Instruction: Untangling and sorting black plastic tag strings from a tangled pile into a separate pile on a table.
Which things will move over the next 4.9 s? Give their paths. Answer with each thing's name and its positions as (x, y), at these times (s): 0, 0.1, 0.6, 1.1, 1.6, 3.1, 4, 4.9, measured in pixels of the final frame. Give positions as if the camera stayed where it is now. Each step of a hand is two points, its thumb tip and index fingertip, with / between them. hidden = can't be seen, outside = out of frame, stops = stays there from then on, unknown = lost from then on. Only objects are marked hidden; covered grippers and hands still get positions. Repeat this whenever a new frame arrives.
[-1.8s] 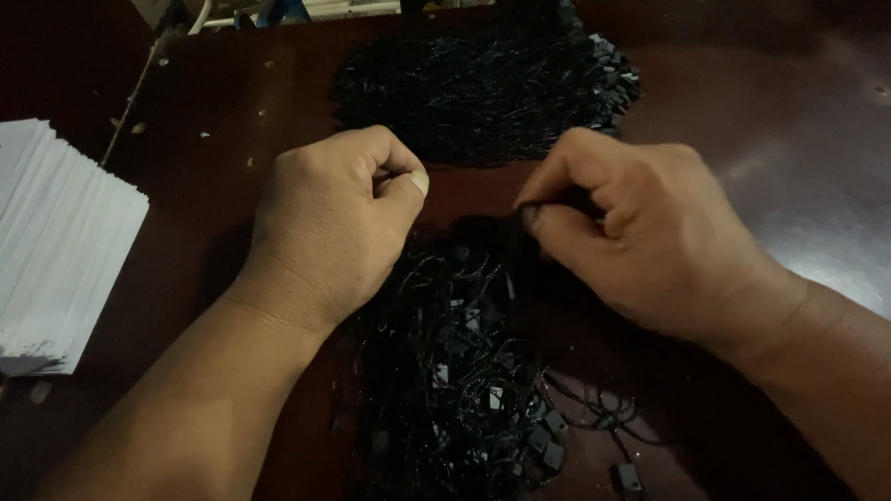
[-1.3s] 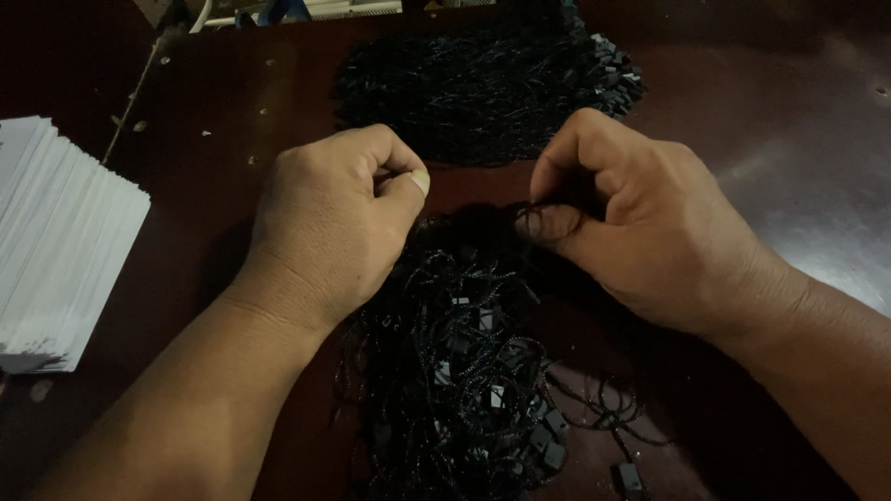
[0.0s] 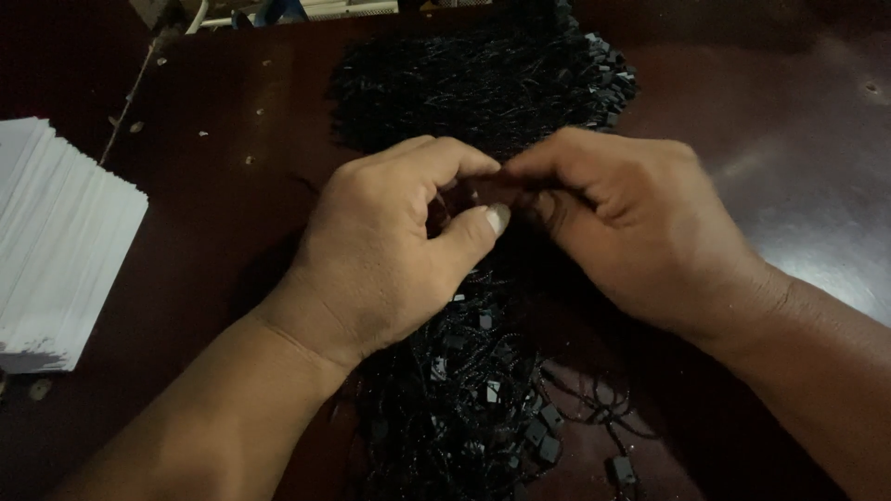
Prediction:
black tag string: (504, 195) (511, 196) (509, 200) (504, 194) (511, 159) (559, 154) (534, 107) (483, 154)
left hand: (500, 211)/(505, 195) (498, 214)/(502, 192) (498, 213)/(499, 194) (494, 215)/(495, 194) (547, 190)/(522, 113) (412, 233)/(478, 204) (439, 121)/(459, 138) (353, 144)/(366, 161)
right hand: (520, 200)/(502, 183) (534, 183)/(530, 176) (533, 183)/(534, 185) (522, 188)/(518, 181) (540, 150)/(522, 147) (690, 87)/(702, 78) (631, 93)/(647, 87) (598, 128)/(611, 132)

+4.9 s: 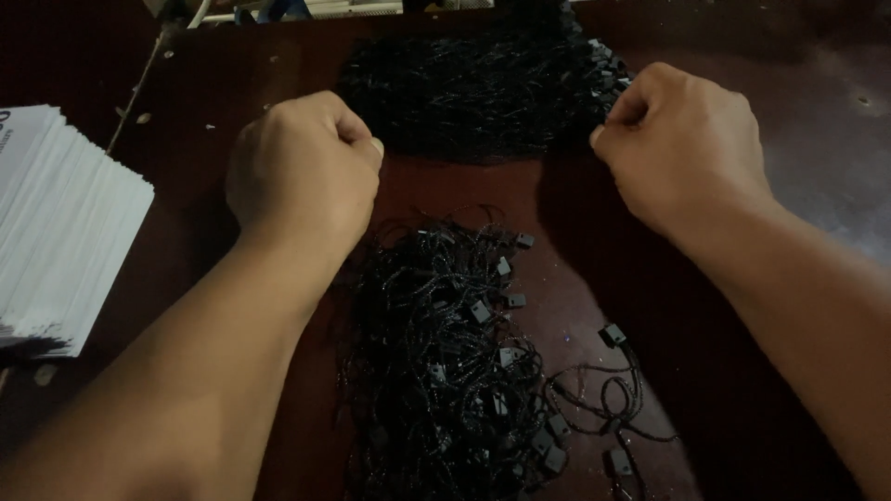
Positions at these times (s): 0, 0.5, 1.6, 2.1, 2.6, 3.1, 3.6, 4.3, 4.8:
black tag string: hidden (501, 236) (520, 115) (486, 161) (482, 163) (490, 152) hidden hidden hidden
black tag string: hidden hidden hidden hidden hidden hidden (488, 247) (525, 212) (537, 194)
left hand: (358, 143)/(371, 161) (435, 177)/(429, 204) (379, 117)/(382, 152) (357, 160)/(350, 185) (336, 159)/(349, 179) (335, 145)/(343, 156) (402, 171)/(408, 198) (505, 235)/(505, 271) (516, 195)/(509, 215)
right hand: (602, 132)/(615, 137) (519, 250)/(509, 220) (670, 90)/(673, 87) (619, 145)/(604, 154) (607, 150)/(609, 147) (654, 129)/(638, 118) (500, 246)/(491, 233) (549, 187)/(534, 192) (549, 178)/(554, 144)

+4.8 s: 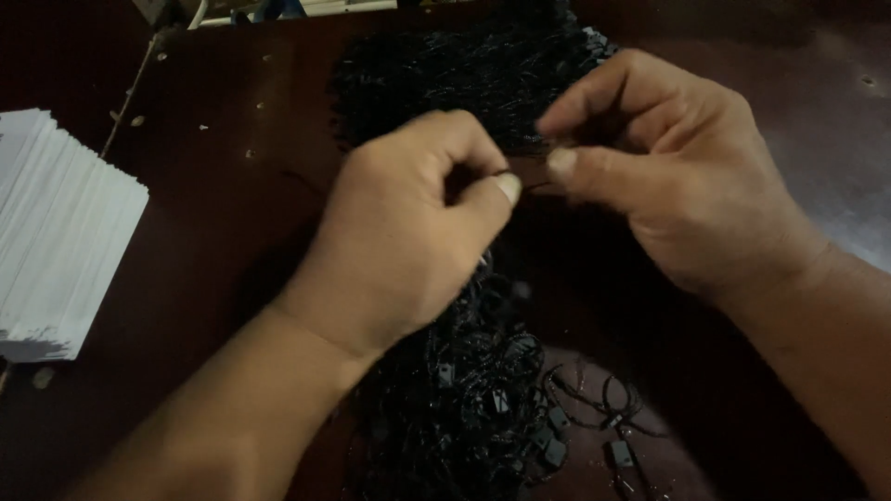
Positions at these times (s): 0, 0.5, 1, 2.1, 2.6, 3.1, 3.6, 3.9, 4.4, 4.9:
black tag string: (532, 182) (510, 132) (564, 176) (506, 144) (592, 176) (485, 155) stops
left hand: (511, 184)/(503, 204) (423, 137)/(403, 202) (566, 199)/(563, 186) (389, 140)/(386, 163) (535, 247)/(523, 283) (357, 161)/(348, 197) (356, 180)/(351, 200) (356, 175)/(347, 194) (354, 171)/(346, 191) (355, 169)/(348, 187)
right hand: (544, 165)/(549, 131) (600, 113)/(620, 115) (567, 125)/(572, 127) (645, 105)/(642, 102) (654, 100)/(651, 96) (644, 141)/(623, 134) (615, 151)/(616, 136) (619, 143)/(617, 150) stops

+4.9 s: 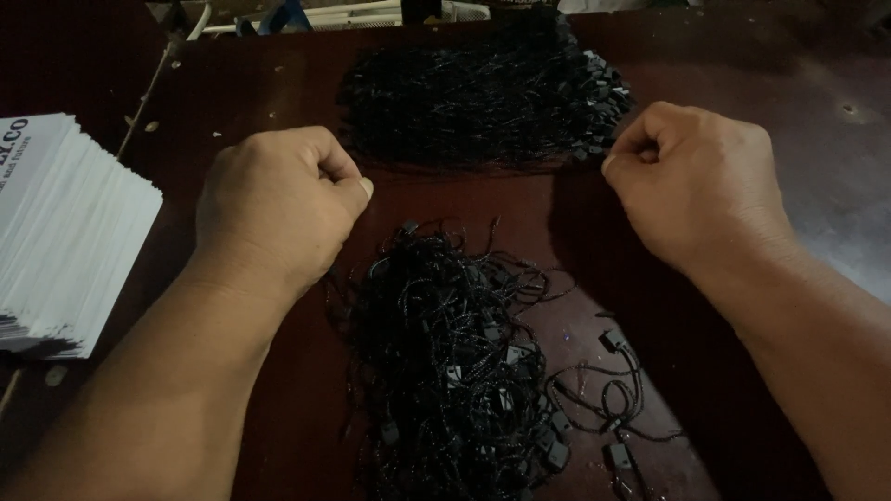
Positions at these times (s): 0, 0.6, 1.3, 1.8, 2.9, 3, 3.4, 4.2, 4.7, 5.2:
black tag string: hidden hidden hidden hidden (497, 262) (498, 261) (495, 262) (501, 245) (504, 233) (495, 239)
left hand: (363, 181)/(356, 198) (362, 165)/(354, 188) (359, 169)/(360, 194) (361, 167)/(360, 192) (362, 169)/(359, 192) (363, 168)/(358, 193) (362, 169)/(360, 192) (362, 167)/(360, 192) (361, 168)/(361, 194) (362, 145)/(360, 175)
right hand: (617, 158)/(613, 165) (616, 146)/(611, 146) (495, 266)/(499, 254) (512, 289)/(507, 283) (511, 254)/(514, 253) (506, 249)/(517, 254) (507, 260)/(504, 257) (527, 241)/(503, 232) (537, 216)/(513, 217) (512, 233)/(520, 220)

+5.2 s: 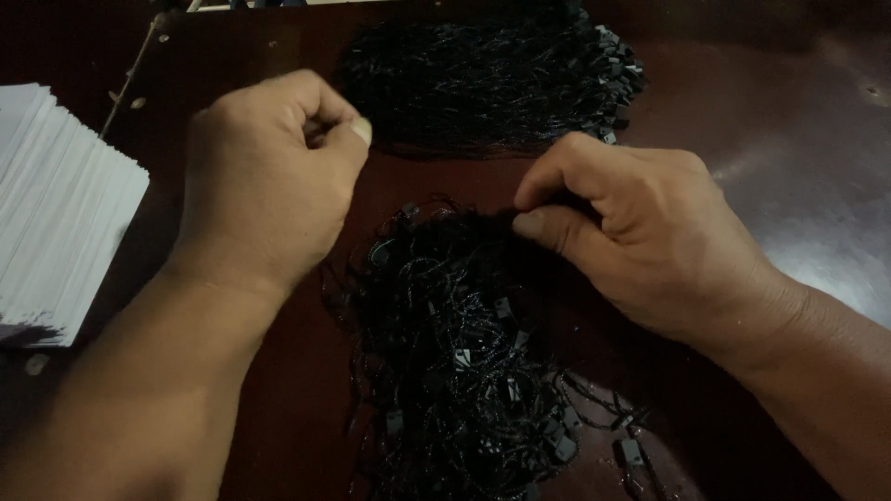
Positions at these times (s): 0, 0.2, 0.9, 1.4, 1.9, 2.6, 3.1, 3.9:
black tag string: (501, 223) (501, 216) (500, 214) (540, 197) (569, 147) (542, 197) (524, 118) (481, 127)
left hand: (360, 121)/(358, 153) (386, 118)/(384, 150) (444, 144)/(440, 175) (540, 224)/(571, 155) (516, 180)/(502, 219) (540, 207)/(525, 242) (414, 125)/(411, 160) (342, 127)/(334, 151)
right hand: (519, 217)/(528, 202) (521, 202)/(511, 195) (519, 219)/(515, 211) (546, 177)/(547, 165) (644, 90)/(638, 86) (536, 185)/(519, 166) (643, 85)/(673, 86) (624, 109)/(630, 141)

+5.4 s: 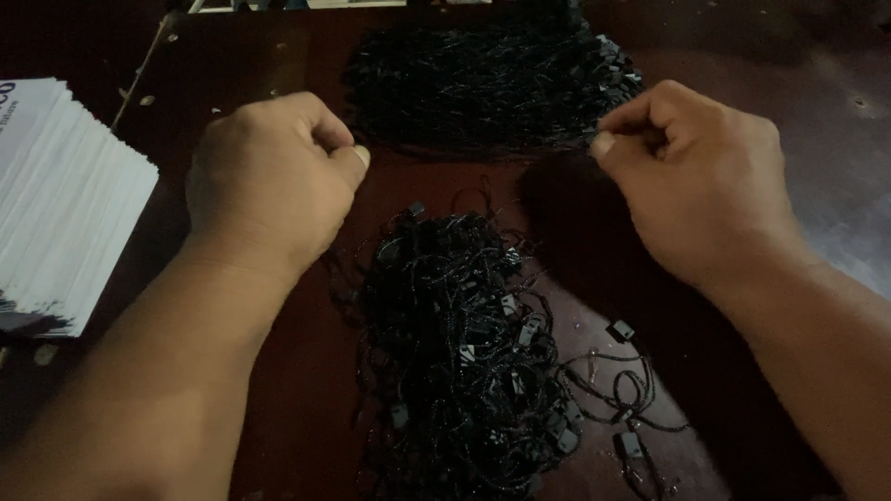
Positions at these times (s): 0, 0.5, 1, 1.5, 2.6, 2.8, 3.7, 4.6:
black tag string: hidden (508, 256) (509, 261) (525, 219) (511, 213) (519, 210) (530, 207) (523, 204)
left hand: (363, 151)/(351, 161) (350, 140)/(346, 157) (352, 139)/(351, 157) (346, 139)/(351, 158) (347, 136)/(349, 157) (348, 137)/(349, 158) (451, 122)/(457, 104) (492, 149)/(489, 192)
right hand: (604, 140)/(604, 137) (523, 253)/(527, 253) (522, 269)/(515, 254) (552, 222)/(556, 226) (547, 211)/(531, 204) (541, 217)/(555, 204) (548, 184)/(554, 187) (558, 231)/(568, 209)

